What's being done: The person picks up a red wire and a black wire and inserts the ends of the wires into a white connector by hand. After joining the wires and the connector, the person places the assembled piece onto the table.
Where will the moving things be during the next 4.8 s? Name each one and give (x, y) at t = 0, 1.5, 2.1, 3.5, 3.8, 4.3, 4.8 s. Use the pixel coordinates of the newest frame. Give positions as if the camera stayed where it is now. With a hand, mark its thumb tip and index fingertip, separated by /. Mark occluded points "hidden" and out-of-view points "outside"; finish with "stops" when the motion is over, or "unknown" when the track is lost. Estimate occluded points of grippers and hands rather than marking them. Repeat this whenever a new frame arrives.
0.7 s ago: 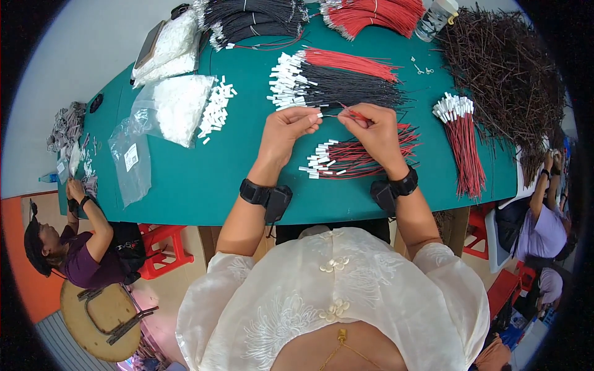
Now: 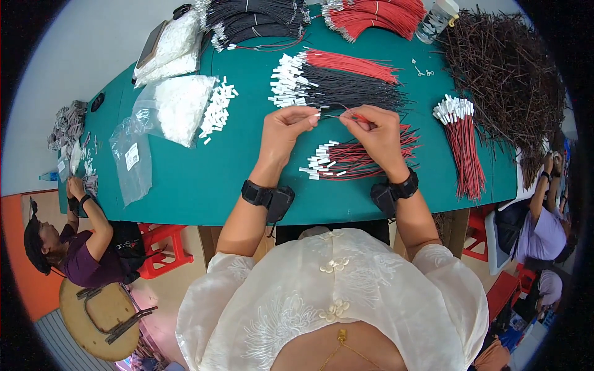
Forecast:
small bunch of red wires: (360, 120) (356, 122) (349, 113) (354, 117) (352, 116) stops
black wire with white connector: (331, 117) (332, 125) (347, 143) hidden hidden hidden hidden
left hand: (315, 117)/(316, 111) (325, 128)/(321, 121) (329, 140)/(332, 135) (309, 126)/(309, 122) (309, 125)/(309, 121) (308, 128)/(310, 123) (321, 122)/(321, 118)
right hand: (344, 120)/(347, 114) (338, 125)/(341, 118) (353, 116)/(362, 118) (343, 118)/(346, 116) (342, 117)/(346, 114) (341, 120)/(348, 120) (340, 120)/(345, 122)

